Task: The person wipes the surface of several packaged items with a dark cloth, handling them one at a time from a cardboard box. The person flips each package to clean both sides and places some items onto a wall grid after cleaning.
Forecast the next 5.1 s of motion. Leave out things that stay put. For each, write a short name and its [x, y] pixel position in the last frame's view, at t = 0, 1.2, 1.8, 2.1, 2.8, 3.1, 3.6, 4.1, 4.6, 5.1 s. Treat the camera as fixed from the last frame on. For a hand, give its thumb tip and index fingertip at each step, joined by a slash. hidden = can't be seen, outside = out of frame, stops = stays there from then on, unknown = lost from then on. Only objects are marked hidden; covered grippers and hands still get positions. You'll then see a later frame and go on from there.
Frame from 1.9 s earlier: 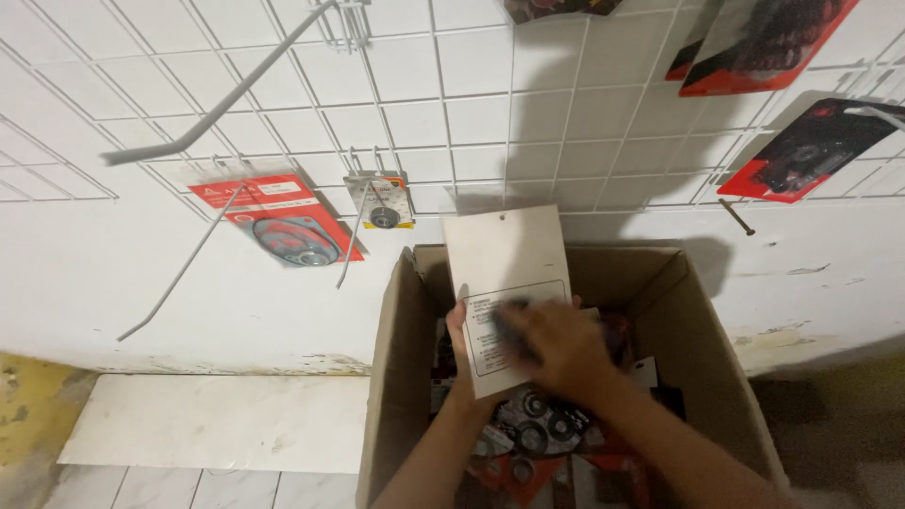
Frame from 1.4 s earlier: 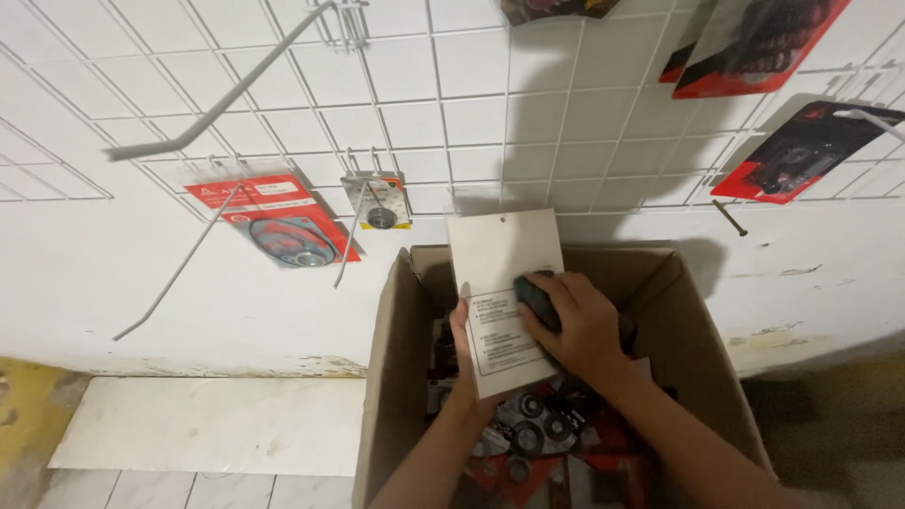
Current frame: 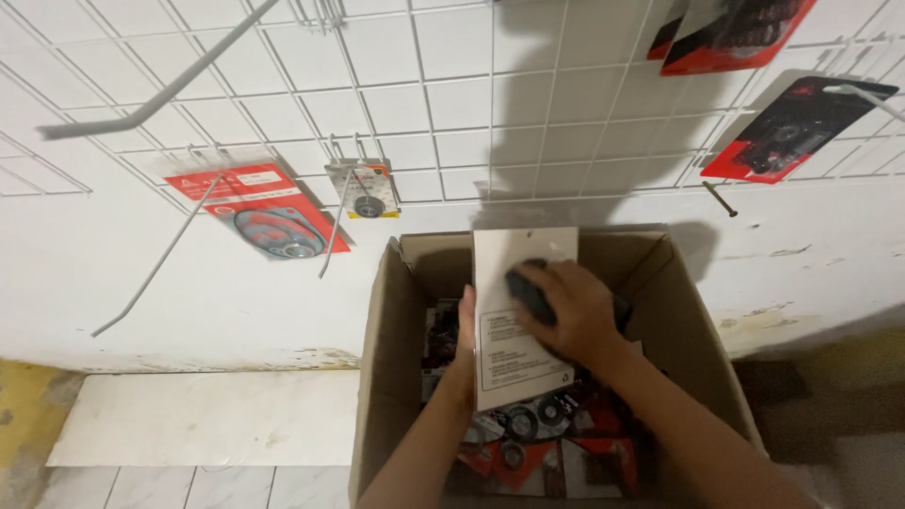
red ASTA gasket package with white back: [525, 314] [550, 349] [543, 360] [546, 363] [544, 354] [525, 326] [503, 318] [485, 305] [485, 304] [492, 313]
dark cloth: [552, 297] [541, 321] [591, 280] [569, 291] [571, 295] [521, 356] [513, 356] [517, 348] [531, 332] [539, 309]
left hand: [460, 300]/[489, 314] [511, 310]/[553, 308] [510, 310]/[535, 318] [516, 311]/[540, 320] [510, 309]/[546, 335] [476, 281]/[523, 282] [444, 270]/[492, 272] [413, 296]/[460, 266] [404, 290]/[451, 266] [419, 299]/[461, 274]
right hand: [512, 309]/[513, 269] [525, 315]/[529, 279] [560, 288]/[563, 254] [544, 291]/[543, 260] [536, 311]/[542, 271] [497, 384]/[485, 364] [484, 388]/[472, 352] [480, 366]/[475, 336] [498, 341]/[491, 313] [504, 318]/[508, 285]

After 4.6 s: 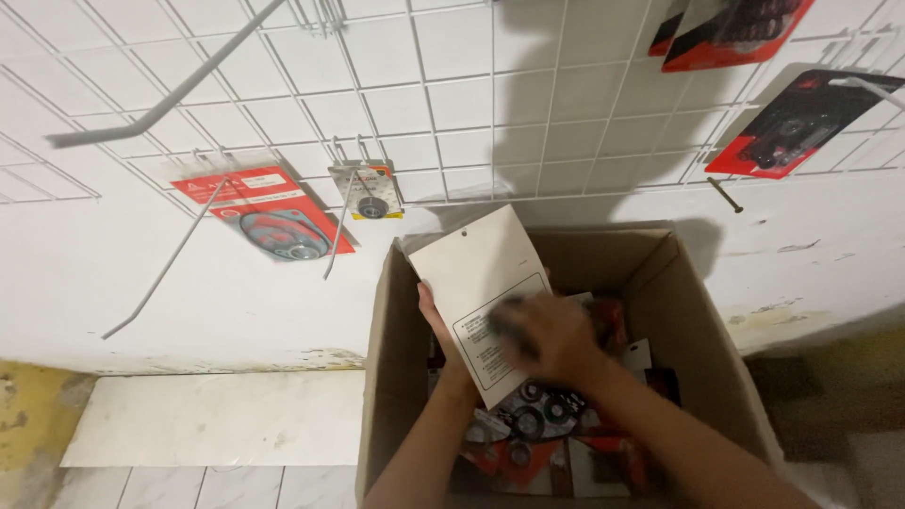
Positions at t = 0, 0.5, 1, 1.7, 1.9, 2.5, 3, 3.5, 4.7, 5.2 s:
red ASTA gasket package with white back: [488, 303] [496, 312] [495, 312] [497, 305] [531, 294] [523, 332] [534, 329] [538, 326] [479, 313] [498, 321]
dark cloth: [534, 329] [542, 307] [533, 345] [579, 281] [612, 277] [528, 333] [528, 342] [523, 348] [516, 369] [508, 362]
left hand: [408, 290]/[454, 265] [423, 299]/[464, 273] [440, 274]/[498, 255] [432, 298]/[449, 268] [447, 266]/[470, 257] [454, 289]/[519, 284] [448, 292]/[509, 281] [427, 332]/[477, 316] [406, 290]/[477, 262] [442, 293]/[515, 267]
right hand: [501, 339]/[495, 311] [507, 316]/[511, 284] [501, 373]/[491, 293] [544, 268]/[559, 243] [570, 276]/[569, 250] [510, 341]/[515, 299] [500, 358]/[497, 333] [490, 370]/[490, 337] [480, 397]/[478, 369] [488, 382]/[487, 350]

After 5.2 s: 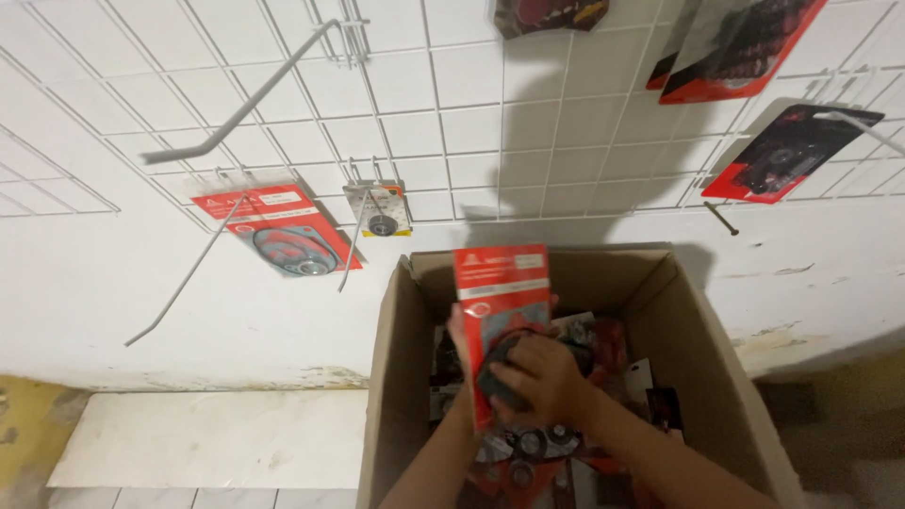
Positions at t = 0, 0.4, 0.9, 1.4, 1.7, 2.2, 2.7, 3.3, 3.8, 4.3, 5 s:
red ASTA gasket package with white back: [506, 334] [545, 355] [556, 362] [557, 368] [542, 362] [547, 361] [515, 344] [510, 342] [536, 359] [529, 358] [551, 368]
dark cloth: [516, 373] [555, 322] [560, 320] [537, 345] [573, 308] [541, 335] [541, 326] [545, 333] [518, 346] [518, 351] [558, 309]
left hand: [451, 306]/[522, 281] [503, 311]/[540, 315] [520, 314]/[540, 333] [512, 293]/[542, 299] [511, 319]/[534, 317] [504, 310]/[532, 311] [458, 308]/[480, 296] [457, 302]/[482, 295] [480, 296]/[516, 298] [473, 292]/[506, 296] [506, 299]/[555, 305]
right hand: [497, 393]/[496, 361] [531, 327]/[540, 302] [540, 316]/[547, 289] [528, 325]/[532, 301] [553, 293]/[563, 276] [525, 319]/[532, 302] [525, 319]/[531, 300] [518, 337]/[522, 311] [503, 356]/[502, 325] [497, 361]/[500, 330] [527, 308]/[540, 281]

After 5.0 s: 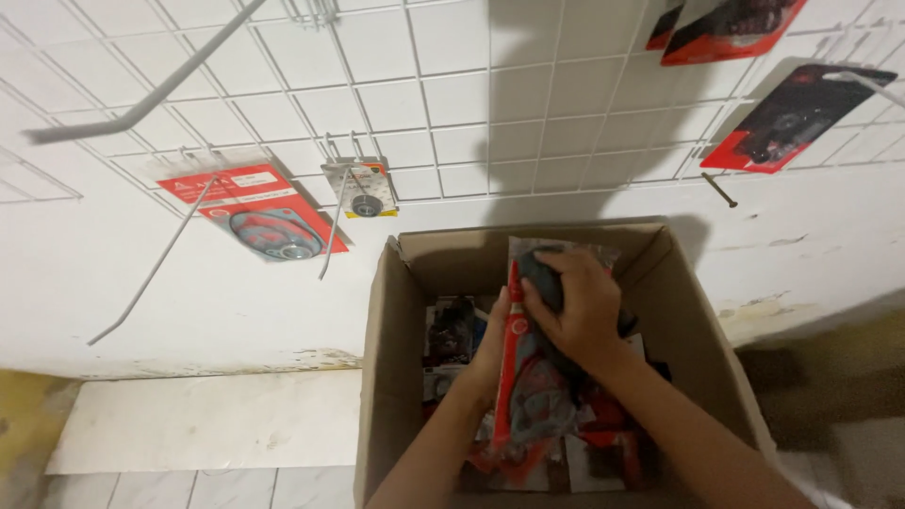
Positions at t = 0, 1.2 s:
red ASTA gasket package with white back: [544, 348] [467, 303]
dark cloth: [552, 290] [507, 355]
left hand: [498, 280]/[548, 285] [397, 298]/[407, 275]
right hand: [519, 289]/[533, 261] [476, 368]/[477, 339]

